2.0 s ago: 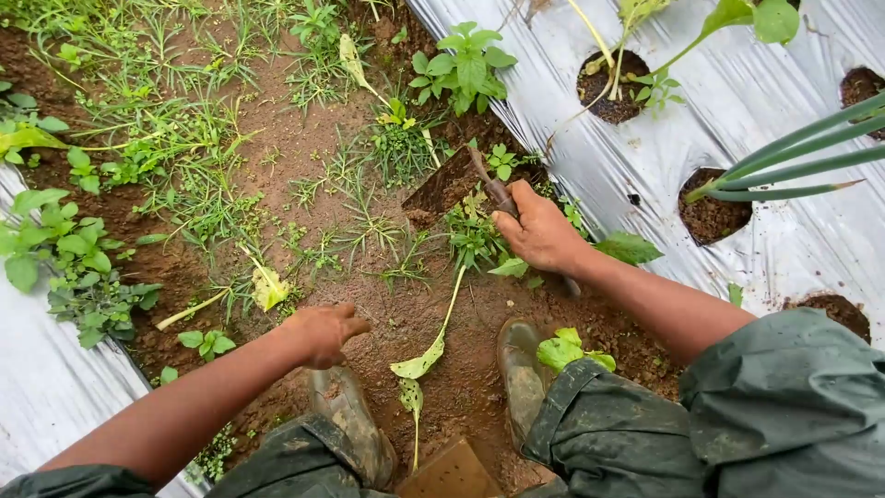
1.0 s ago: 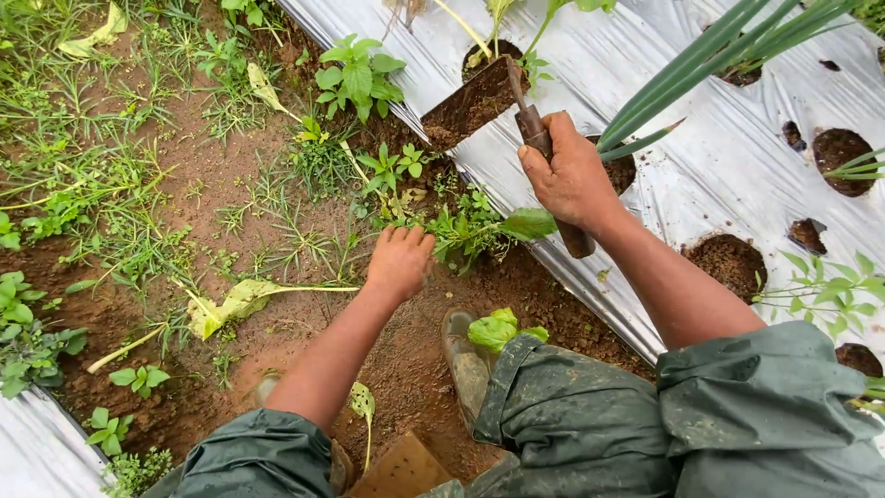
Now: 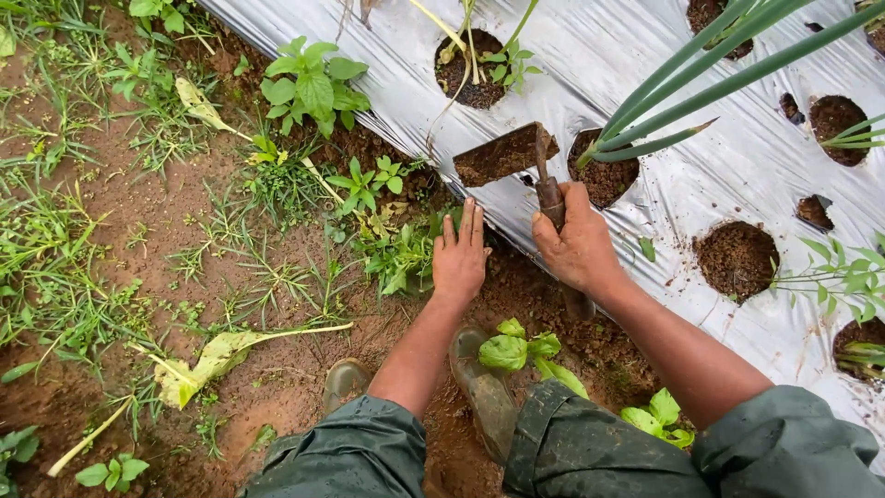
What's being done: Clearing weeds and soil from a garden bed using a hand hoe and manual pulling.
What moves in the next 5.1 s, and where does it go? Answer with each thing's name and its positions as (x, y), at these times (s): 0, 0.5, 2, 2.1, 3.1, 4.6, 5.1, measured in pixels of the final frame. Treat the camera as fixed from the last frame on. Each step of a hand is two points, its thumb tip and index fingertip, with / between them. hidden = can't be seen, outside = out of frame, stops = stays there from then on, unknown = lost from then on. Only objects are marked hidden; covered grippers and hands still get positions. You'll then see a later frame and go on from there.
hand hoe with wooden handle: (545, 180) (504, 217) (519, 207) (519, 206) (524, 218) (507, 230) (514, 225)
bunch of leafy weeds with a broad leaf: (412, 252) (407, 265) (407, 265) (407, 265) (407, 265) (398, 274) (415, 280)
left hand: (488, 249)/(477, 209) (464, 246)/(455, 236) (466, 225)/(463, 226) (465, 225)/(464, 227) (486, 237)/(464, 224) (459, 271)/(455, 265) (485, 255)/(476, 244)
right hand: (537, 219)/(555, 203) (511, 254)/(516, 228) (523, 240)/(528, 221) (523, 240)/(528, 222) (523, 251)/(532, 229) (511, 261)/(519, 231) (517, 254)/(522, 227)

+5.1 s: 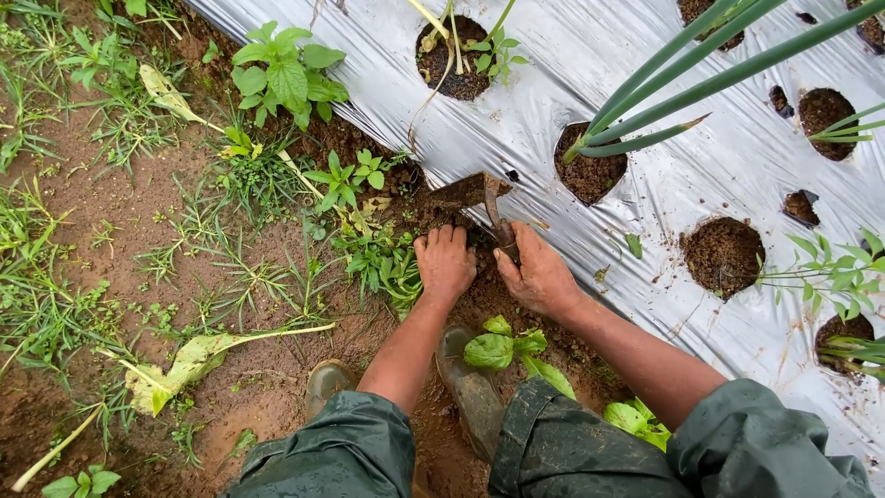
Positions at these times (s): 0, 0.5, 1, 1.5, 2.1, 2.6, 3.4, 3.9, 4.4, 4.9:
hand hoe with wooden handle: (498, 220) (506, 211) (506, 205) (508, 200) (508, 205) (461, 222) (448, 219) (453, 206) (461, 225) (465, 244)
bunch of leafy weeds with a broad leaf: (398, 275) (394, 272) (398, 271) (399, 262) (399, 271) (401, 273) (408, 279) (406, 281) (404, 288) (400, 297)
left hand: (470, 250)/(460, 239) (452, 242)/(447, 247) (451, 232)/(446, 236) (445, 223)/(443, 220) (435, 236)/(435, 236) (431, 241)/(431, 237) (441, 263)/(437, 262) (438, 267)/(437, 264) (439, 272)/(443, 271) (447, 293)/(456, 289)
right hand: (500, 250)/(506, 222) (510, 244)/(515, 217) (507, 239)/(513, 214) (506, 233)/(514, 209) (509, 238)/(516, 213) (468, 248)/(471, 219) (455, 248)/(462, 227) (457, 235)/(463, 211) (474, 259)/(479, 239) (482, 281)/(491, 265)

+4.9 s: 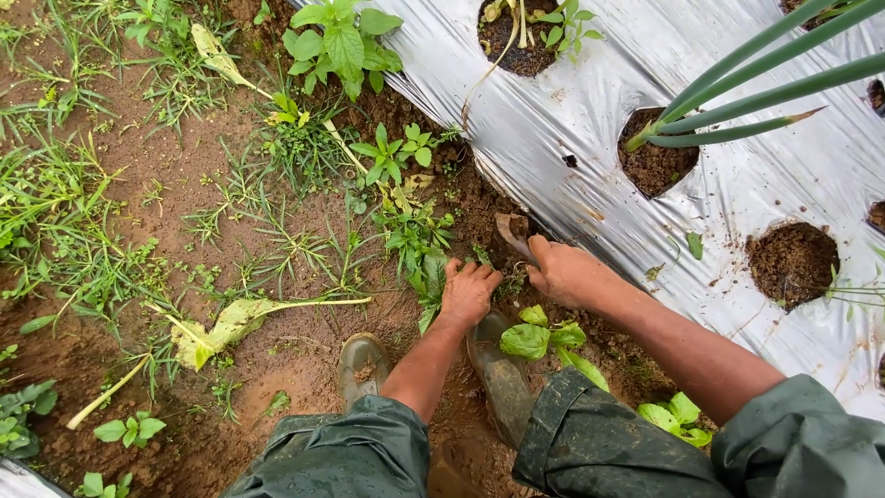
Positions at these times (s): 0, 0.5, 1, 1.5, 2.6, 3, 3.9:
hand hoe with wooden handle: (514, 238) (524, 235) (516, 231) (523, 240) (545, 253) (558, 224) (464, 319)
bunch of leafy weeds with a broad leaf: (438, 284) (433, 285) (397, 274) (408, 278) (406, 278) (392, 264) (407, 247)
left hand: (485, 284)/(495, 281) (498, 300)/(491, 286) (436, 282)/(434, 277) (462, 298)/(469, 278) (456, 298)/(458, 276) (428, 265)/(427, 255) (456, 240)/(456, 230)
right hand: (529, 279)/(539, 262) (532, 276)/(541, 250) (522, 269)/(528, 240) (539, 272)/(538, 248) (567, 285)/(561, 262) (564, 259)/(564, 227) (457, 335)/(455, 316)

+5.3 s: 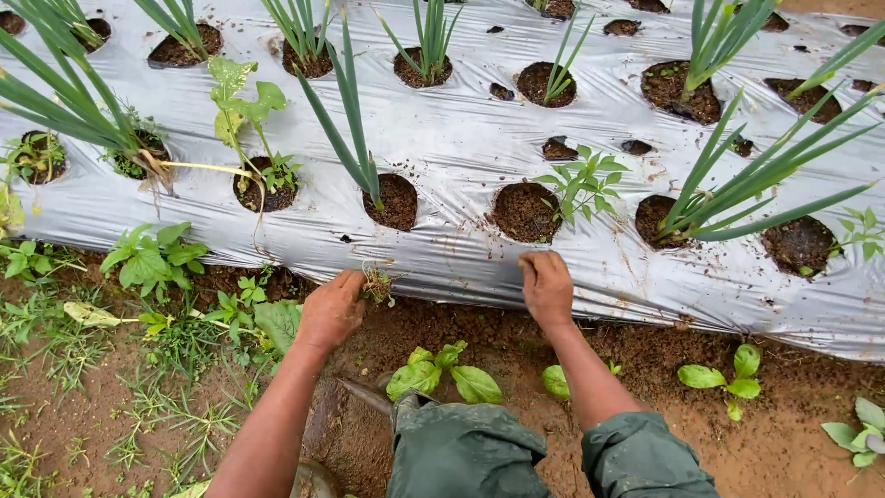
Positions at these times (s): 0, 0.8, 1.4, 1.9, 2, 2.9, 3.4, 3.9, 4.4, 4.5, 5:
bunch of leafy weeds with a broad leaf: (321, 307) (587, 267) outside outside outside hidden hidden hidden hidden hidden hidden
left hand: (362, 304)/(361, 288) (610, 260)/(614, 251) outside outside outside/(762, 471) (231, 474)/(226, 437) outside/(180, 492) (226, 465)/(216, 439) (225, 461)/(226, 437) (234, 446)/(241, 425) (332, 328)/(320, 343)
right hand: (523, 262)/(522, 260) (591, 325)/(605, 291) outside outside outside (546, 369)/(551, 365) (408, 365)/(396, 351) (371, 342)/(370, 337) (366, 420)/(371, 395) (375, 427)/(377, 395) (378, 426)/(381, 395)

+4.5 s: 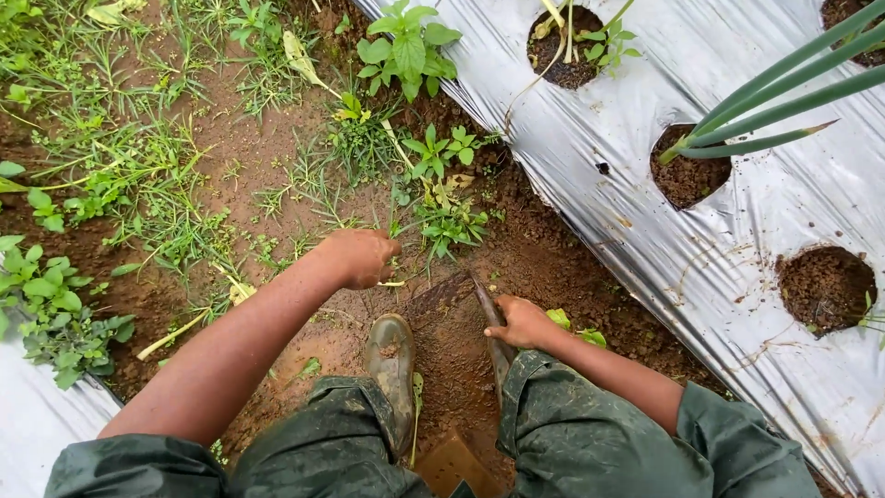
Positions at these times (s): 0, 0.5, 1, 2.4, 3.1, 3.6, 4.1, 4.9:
hand hoe with wooden handle: (485, 300) (485, 303) (485, 305) (510, 312) (513, 318) (509, 299) (502, 303) (491, 276)
left hand: (389, 273)/(396, 256) (507, 226)/(482, 229) (490, 226)/(478, 231) (406, 254)/(407, 260) (396, 256)/(407, 260) (429, 258)/(437, 258) (421, 245)/(426, 244) (446, 247)/(449, 243)
right hand: (486, 337)/(497, 309) (486, 336)/(499, 311) (487, 337)/(498, 310) (496, 314)/(504, 321) (489, 316)/(497, 327) (487, 300)/(499, 309) (480, 303)/(488, 307) (466, 279)/(477, 287)

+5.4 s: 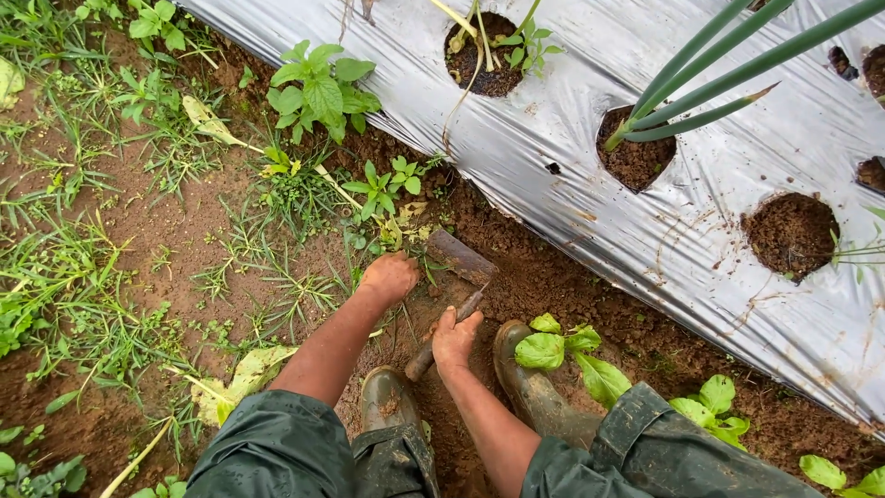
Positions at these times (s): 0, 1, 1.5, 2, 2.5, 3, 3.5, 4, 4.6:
hand hoe with wooden handle: (472, 299) (472, 320) (450, 310) (444, 298) (447, 307) (439, 343) (468, 329) (452, 331) (410, 326)
small clump of green weeds: (397, 246) (399, 265) (396, 264) (395, 264) (397, 271) (390, 300) (367, 325) (355, 332) (343, 327)
left hand: (406, 279)/(406, 282) (386, 284)/(389, 287) (381, 283)/(384, 284) (383, 283)/(385, 285) (381, 286)/(382, 290) (365, 307)/(384, 300) (344, 342)/(374, 331) (338, 362)/(351, 324) (315, 335)/(336, 324)
right hand: (445, 306)/(456, 312) (452, 325)/(460, 333) (434, 312)/(442, 319) (419, 303)/(434, 310) (425, 315)/(439, 321) (425, 356)/(435, 354) (448, 341)/(454, 344) (434, 353)/(440, 354) (403, 353)/(413, 354)

